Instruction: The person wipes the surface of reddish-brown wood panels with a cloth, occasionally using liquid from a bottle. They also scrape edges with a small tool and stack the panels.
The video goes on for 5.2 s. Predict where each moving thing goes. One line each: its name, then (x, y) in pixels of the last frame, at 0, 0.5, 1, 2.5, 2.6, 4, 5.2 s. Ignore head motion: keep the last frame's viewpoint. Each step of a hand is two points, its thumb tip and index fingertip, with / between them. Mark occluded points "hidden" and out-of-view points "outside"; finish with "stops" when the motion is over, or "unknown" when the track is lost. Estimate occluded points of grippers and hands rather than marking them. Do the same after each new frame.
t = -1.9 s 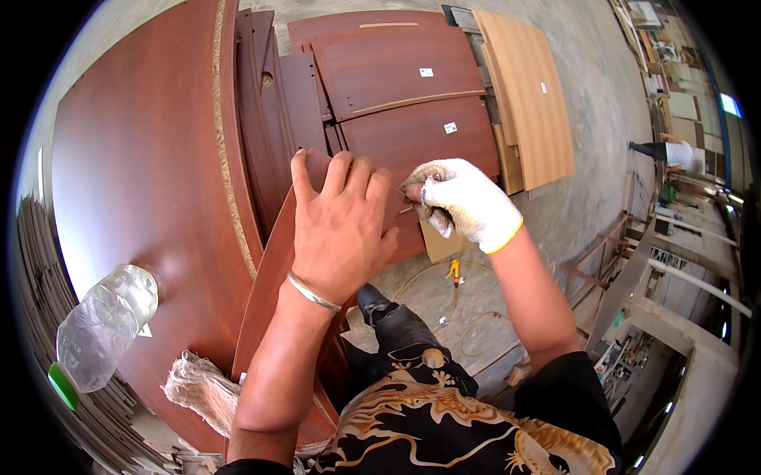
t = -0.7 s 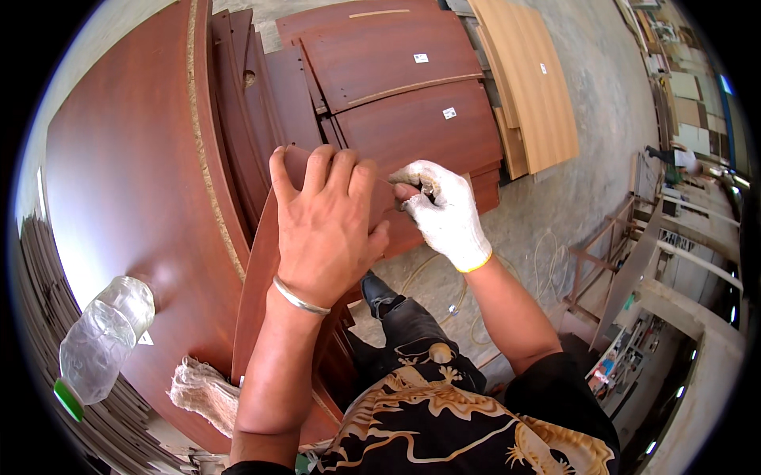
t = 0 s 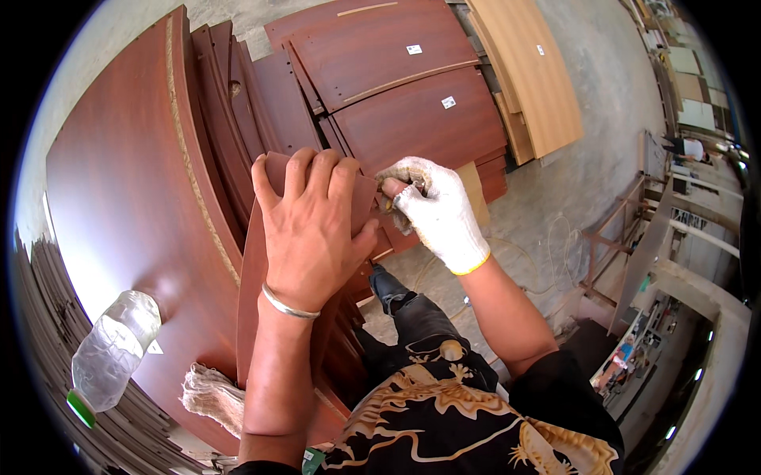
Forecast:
narrow reddish-brown plank with blue-and-white end sticker: (251, 311) (253, 309) (263, 308) (241, 342) (240, 342) (249, 346) (271, 434)
narrow reddish-brown plank with white label: (323, 323) (324, 318) (328, 316) (316, 318) (317, 318) (300, 329) (295, 424)
small metal scraper blade: (385, 202) (372, 192) (359, 183) hidden hidden hidden hidden
left hand: (361, 220)/(353, 165) (356, 223)/(348, 167) (352, 216)/(342, 167) (306, 185)/(292, 151) (305, 185)/(291, 152) (359, 190)/(356, 168) (308, 451)/(304, 449)
right hand: (388, 187)/(385, 187) (372, 178)/(378, 185) (378, 177)/(374, 190) (388, 189)/(384, 196) (385, 192)/(382, 200) (429, 249)/(425, 261) (343, 327)/(347, 302)

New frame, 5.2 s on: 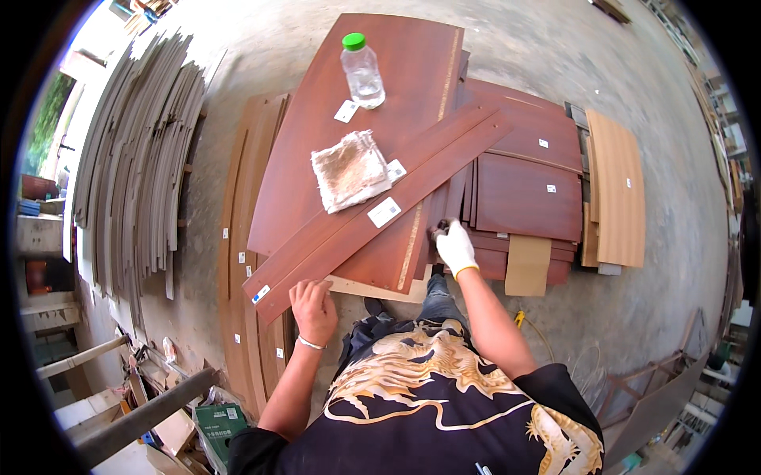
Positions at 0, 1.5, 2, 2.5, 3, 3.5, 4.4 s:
narrow reddish-brown plank with blue-and-white end sticker: (371, 196) (347, 209) (367, 212) (361, 232) stops
narrow reddish-brown plank with white label: (390, 208) (365, 228) (383, 226) (373, 247) (374, 254) (368, 250) (368, 250)
stained white cloth: (351, 171) (344, 136) (333, 211) (353, 176) (357, 171) (356, 175) (353, 183)
left hand: (327, 294)/(330, 284) (337, 267)/(309, 249) (344, 293)/(317, 277) (311, 303)/(313, 307) (309, 306)/(315, 305) (353, 332)/(355, 330) (395, 344)/(391, 336)
right hand: (437, 227)/(445, 222) (361, 141)/(356, 135) (356, 234)/(339, 222) (377, 200)/(363, 186) (375, 195)/(367, 181) (357, 193)/(355, 192) (374, 189)/(362, 181)

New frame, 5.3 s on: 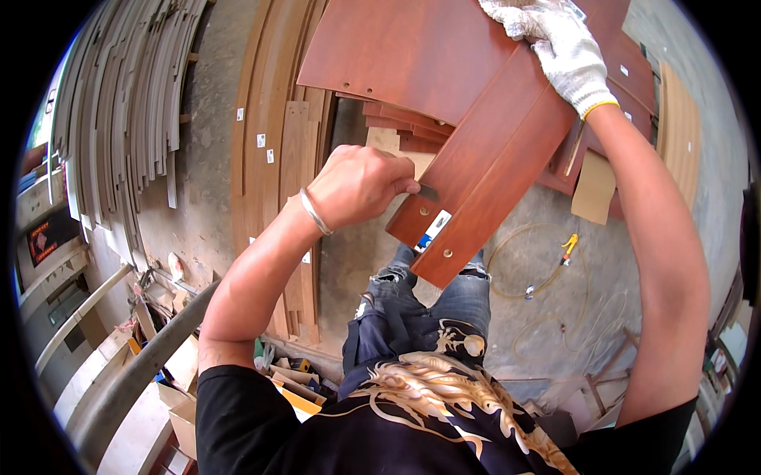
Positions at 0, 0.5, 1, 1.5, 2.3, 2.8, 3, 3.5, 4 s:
narrow reddish-brown plank with blue-and-white end sticker: (514, 77) (514, 77) (514, 77) (514, 77) (514, 77) (514, 77) (513, 76) (497, 68) (450, 60)
stained white cloth: (518, 14) (519, 17) (520, 21) (522, 22) (523, 23) (522, 20) (522, 19) (521, 3) outside
small metal scraper blade: (427, 192) (427, 194) (416, 207) (416, 205) (401, 220) (400, 197) (400, 188) (345, 163) hidden
left hand: (412, 187)/(396, 183) (404, 187)/(393, 187) (395, 202)/(384, 201) (397, 202)/(386, 200) (384, 214)/(374, 212) (371, 230)/(363, 228) (412, 203)/(402, 196) (369, 173)/(371, 176) (319, 161)/(314, 163)
right hand: (531, 29)/(523, 30) (534, 28)/(529, 29) (533, 25)/(527, 30) (529, 21)/(521, 25) (536, 9)/(530, 16) (527, 19)/(520, 18) (532, 24)/(525, 23) (537, 24)/outside (537, 28)/(523, 2)

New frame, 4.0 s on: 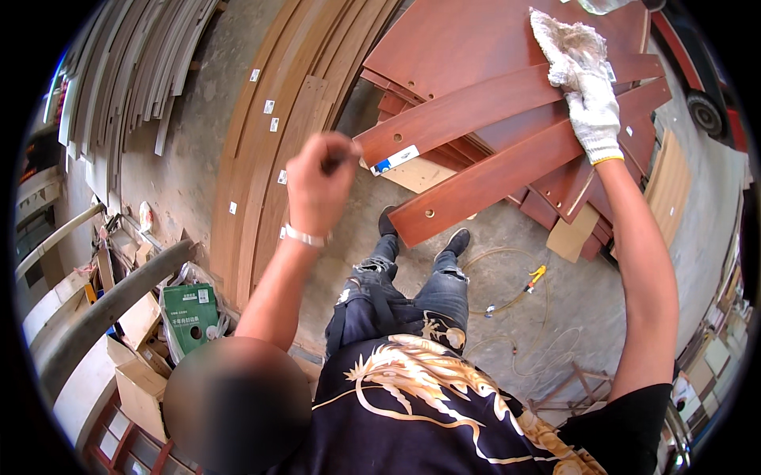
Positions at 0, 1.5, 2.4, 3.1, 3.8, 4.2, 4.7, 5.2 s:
stained white cloth: (568, 45) hidden hidden (563, 91) (562, 91) (563, 93) (564, 88) (566, 82)
small metal scraper blade: hidden (456, 212) (424, 227) (448, 219) (445, 218) (421, 235) (419, 240) (461, 210)
left hand: (359, 147)/(352, 148) (444, 203)/(439, 199) (403, 217)/(402, 216) (428, 211)/(427, 211) (425, 209)/(430, 207) (398, 223)/(406, 222) (399, 227)/(402, 228) (442, 204)/(437, 202)
right hand: (575, 85)/(573, 61) (575, 86)/(562, 46) (572, 85)/(558, 46) (575, 88)/(568, 78) (575, 88)/(569, 85) (575, 89)/(569, 86) (573, 87)/(566, 84) (572, 82)/(561, 69)

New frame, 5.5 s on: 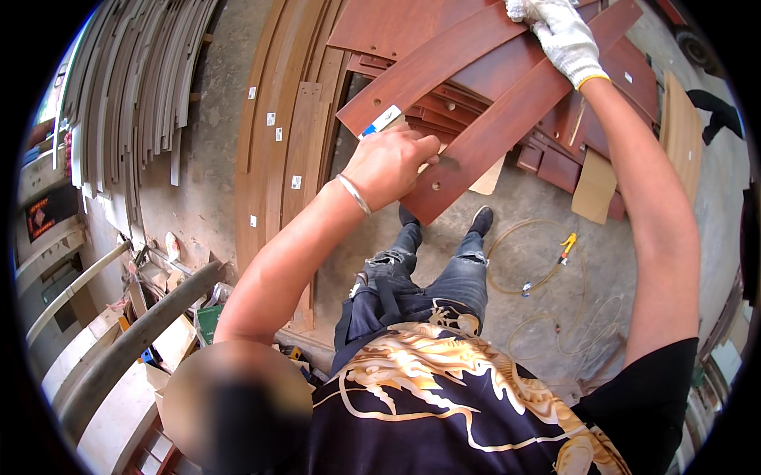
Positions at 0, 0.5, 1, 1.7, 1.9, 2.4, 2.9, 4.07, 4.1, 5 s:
small metal scraper blade: (447, 163) (465, 148) (466, 143) (490, 115) (500, 103) (487, 114) (467, 135) (475, 125) stops
left hand: (426, 161)/(422, 157) (447, 145)/(439, 143) (442, 139)/(440, 138) (469, 108)/(465, 110) (476, 97)/(474, 100) (466, 105)/(461, 103) (448, 124)/(449, 122) (456, 115)/(454, 115) stops
right hand: (524, 11)/(514, 5) (528, 7)/outside (526, 10)/outside (524, 8)/outside (526, 9)/outside (523, 1)/outside outside/(521, 1) outside outside outside

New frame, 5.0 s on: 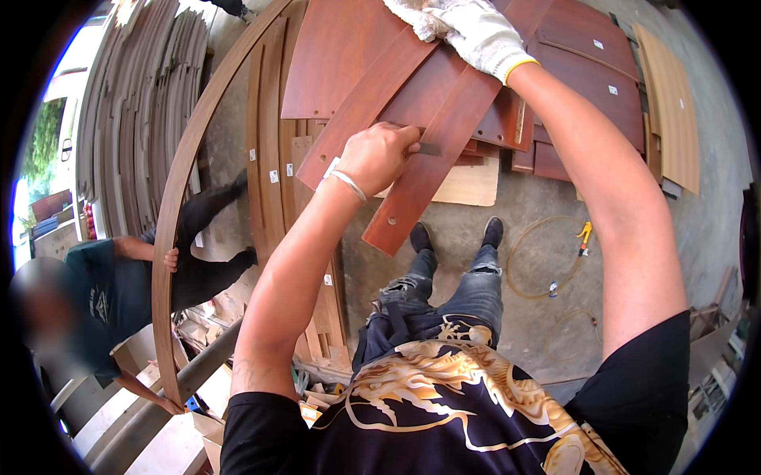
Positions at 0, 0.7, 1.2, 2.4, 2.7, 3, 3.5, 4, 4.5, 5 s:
stained white cloth: (419, 18) (419, 6) (416, 7) (403, 11) (404, 7) (407, 8) outside outside outside outside
small metal scraper blade: (429, 150) (424, 152) (412, 168) (414, 140) (411, 146) (415, 149) (422, 133) (417, 141) (416, 150) (419, 149)
left hand: (409, 145)/(409, 144) (399, 151)/(402, 149) (390, 168)/(391, 167) (392, 138)/(389, 139) (390, 142)/(391, 142) (391, 144)/(394, 143) (404, 126)/(403, 127) (397, 131)/(400, 133) (398, 141)/(396, 142) (393, 139)/(399, 140)
right hand: (416, 10)/(428, 15) (433, 13)/(417, 3) (432, 15)/(418, 6) (413, 10)/(412, 8) (416, 9)/(410, 7) (415, 8)/(412, 8) (430, 22)/(416, 10) (432, 22)/(417, 9) (433, 22)/(419, 6) (431, 8)/(432, 11)

